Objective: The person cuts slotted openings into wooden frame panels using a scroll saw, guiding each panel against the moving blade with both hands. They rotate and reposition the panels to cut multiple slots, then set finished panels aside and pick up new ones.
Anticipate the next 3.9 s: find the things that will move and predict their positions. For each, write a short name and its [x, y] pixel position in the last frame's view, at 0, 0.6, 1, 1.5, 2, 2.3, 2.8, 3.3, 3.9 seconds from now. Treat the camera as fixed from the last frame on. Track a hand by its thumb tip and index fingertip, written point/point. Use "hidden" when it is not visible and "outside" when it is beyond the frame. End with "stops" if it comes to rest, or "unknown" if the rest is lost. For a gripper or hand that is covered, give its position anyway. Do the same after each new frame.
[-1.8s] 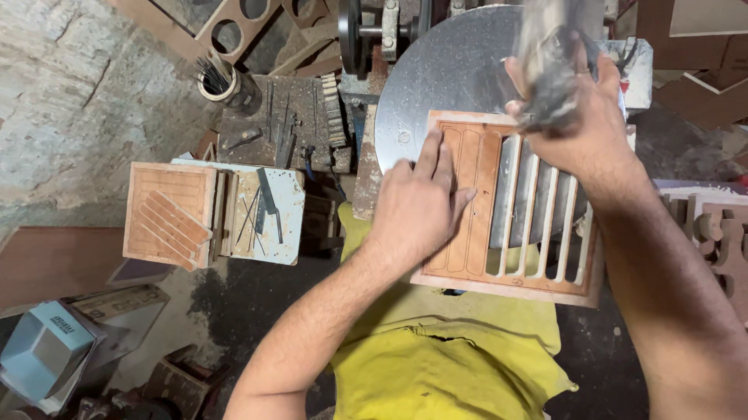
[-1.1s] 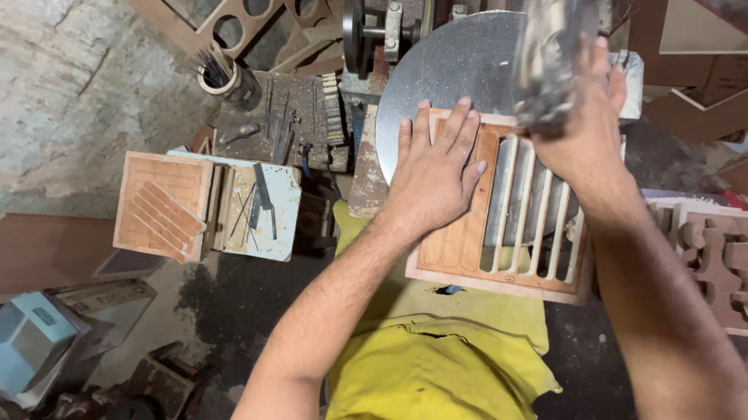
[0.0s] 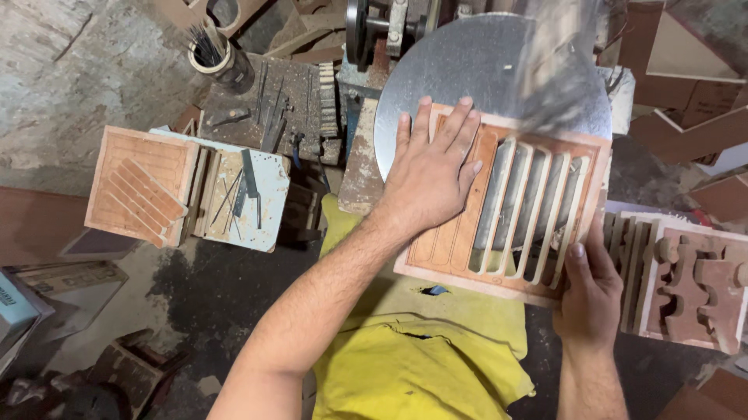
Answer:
slotted wooden frame panel: [507, 201] [508, 199] [507, 197] [511, 186] [512, 183] [513, 178] [514, 174] [515, 168] [518, 160]
left hand: [474, 163]/[473, 111] [476, 160]/[475, 109] [477, 154]/[475, 106] [480, 144]/[477, 96] [480, 139]/[476, 90] [482, 135]/[478, 86] [482, 129]/[477, 83] [485, 123]/[481, 75] [488, 116]/[484, 67]
right hand: [577, 248]/[585, 213] [575, 243]/[583, 209] [573, 240]/[581, 205] [580, 228]/[585, 195] [580, 224]/[585, 190] [581, 220]/[586, 186] [585, 216]/[595, 184] [585, 209]/[598, 179] [589, 202]/[601, 170]

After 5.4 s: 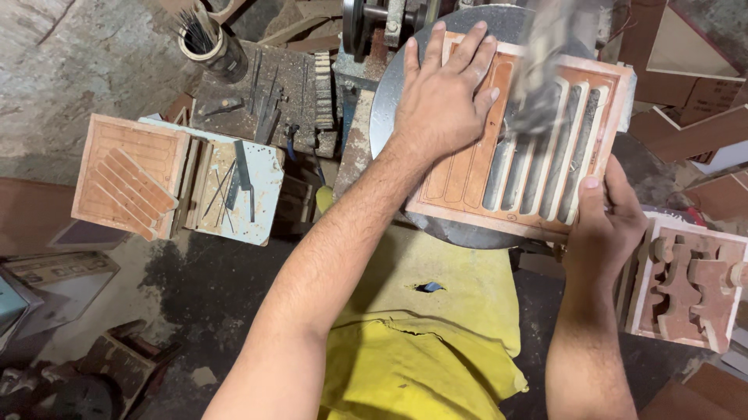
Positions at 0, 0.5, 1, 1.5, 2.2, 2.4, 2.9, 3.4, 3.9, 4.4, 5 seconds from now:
slotted wooden frame panel: [521, 138] [522, 131] [524, 125] [526, 131] [532, 120] [524, 125] [530, 126] [529, 123] stops
left hand: [491, 91]/[487, 37] [492, 84]/[489, 32] [498, 79]/[495, 25] [498, 86]/[497, 34] [507, 74]/[506, 21] [497, 80]/[498, 28] [483, 130]/[487, 84] [480, 129]/[484, 82] [479, 129]/[484, 81] [483, 126]/[488, 79] [481, 123]/[487, 75]
right hand: [593, 181]/[596, 148] [597, 172]/[599, 143] [592, 166]/[603, 133] [579, 202]/[599, 151] [583, 186]/[607, 137] [583, 188]/[608, 142] [577, 190]/[603, 141] [579, 184]/[598, 134] [580, 179]/[599, 133] [578, 185]/[596, 137] [572, 181]/[593, 136]

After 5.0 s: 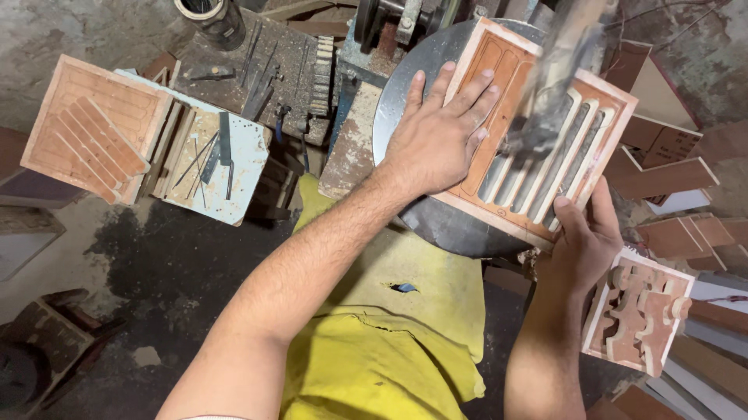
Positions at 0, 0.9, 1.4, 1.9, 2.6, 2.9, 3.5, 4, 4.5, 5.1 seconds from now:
slotted wooden frame panel: [526, 136] [524, 132] [526, 128] [522, 127] [526, 124] [530, 119] [525, 114] [528, 110] [521, 106] [510, 104]
left hand: [481, 132]/[493, 86] [482, 131]/[494, 86] [484, 127]/[494, 82] [483, 123]/[491, 80] [483, 118]/[491, 77] [485, 116]/[491, 75] [482, 108]/[488, 68] [483, 105]/[490, 66] [478, 99]/[483, 61] [470, 101]/[475, 60]
right hand: [560, 201]/[584, 161] [566, 196]/[587, 156] [568, 192]/[587, 151] [566, 186]/[587, 148] [565, 182]/[588, 146] [568, 180]/[591, 145] [569, 169]/[590, 137] [569, 164]/[589, 133] [575, 161]/[604, 146] [442, 219]/[499, 183]

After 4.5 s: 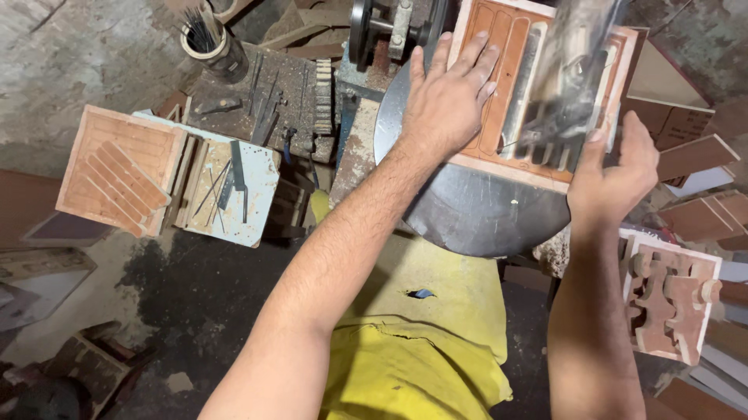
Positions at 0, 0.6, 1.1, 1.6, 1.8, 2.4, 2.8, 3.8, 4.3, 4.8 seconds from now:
slotted wooden frame panel: [535, 86] [525, 85] [527, 75] [526, 71] [518, 69] [484, 66] [460, 90] [442, 112] [438, 107] [436, 107]
left hand: [490, 84]/[491, 47] [482, 88]/[483, 47] [484, 90]/[496, 52] [488, 92]/[504, 54] [484, 95]/[501, 58] [472, 126]/[484, 84] [473, 157]/[480, 113] [491, 151]/[507, 70] [488, 148]/[502, 68] [487, 148]/[500, 68]
right hand: [600, 137]/[630, 117] [465, 211]/[522, 167] [478, 206]/[533, 160] [488, 188]/[560, 139] [484, 169]/[565, 127] [504, 171]/[546, 113] [519, 174]/[539, 114] [523, 197]/[534, 150] [517, 199]/[529, 150] [512, 190]/[527, 146]

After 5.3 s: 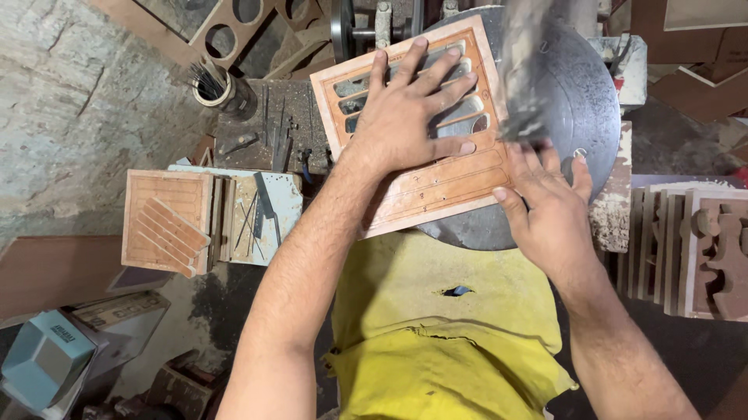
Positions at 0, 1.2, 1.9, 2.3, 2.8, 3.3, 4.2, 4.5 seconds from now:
slotted wooden frame panel: [416, 127] [428, 113] [424, 116] [418, 119] [415, 121] [417, 123] [423, 139] [424, 141]
left hand: [470, 157]/[470, 78] [476, 150]/[488, 67] [477, 148]/[482, 68] [477, 144]/[473, 62] [472, 146]/[469, 66] [475, 146]/[490, 64] [478, 141]/[485, 72] [479, 139]/[482, 71]
right hand: [498, 190]/[511, 147] [503, 191]/[523, 148] [501, 188]/[520, 144] [511, 177]/[522, 136] [506, 183]/[518, 140] [515, 175]/[519, 134] [525, 161]/[519, 128] [527, 158]/[518, 129]

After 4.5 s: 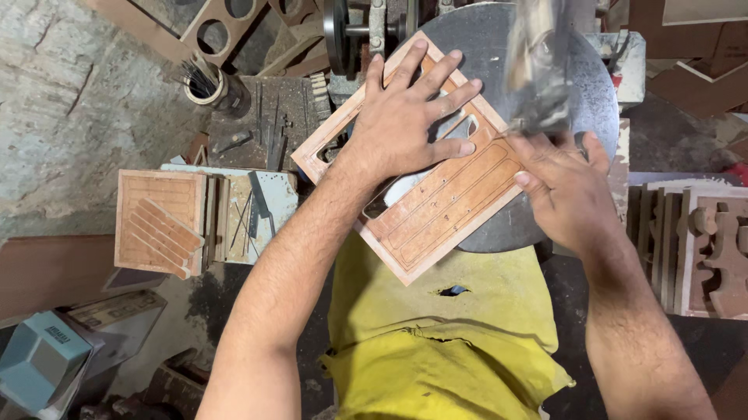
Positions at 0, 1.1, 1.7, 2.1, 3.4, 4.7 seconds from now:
slotted wooden frame panel: [418, 156] [424, 178] [438, 192] [447, 196] [455, 201] [451, 187]
left hand: [472, 155]/[476, 88] [473, 161]/[462, 94] [479, 164]/[452, 102] [478, 176]/[449, 104] [482, 188]/[466, 121] [481, 176]/[468, 110]
right hand: [520, 173]/[512, 145] [529, 160]/[520, 143] [542, 151]/[541, 135] [543, 144]/[540, 121] [543, 162]/[550, 131] [542, 154]/[543, 118]

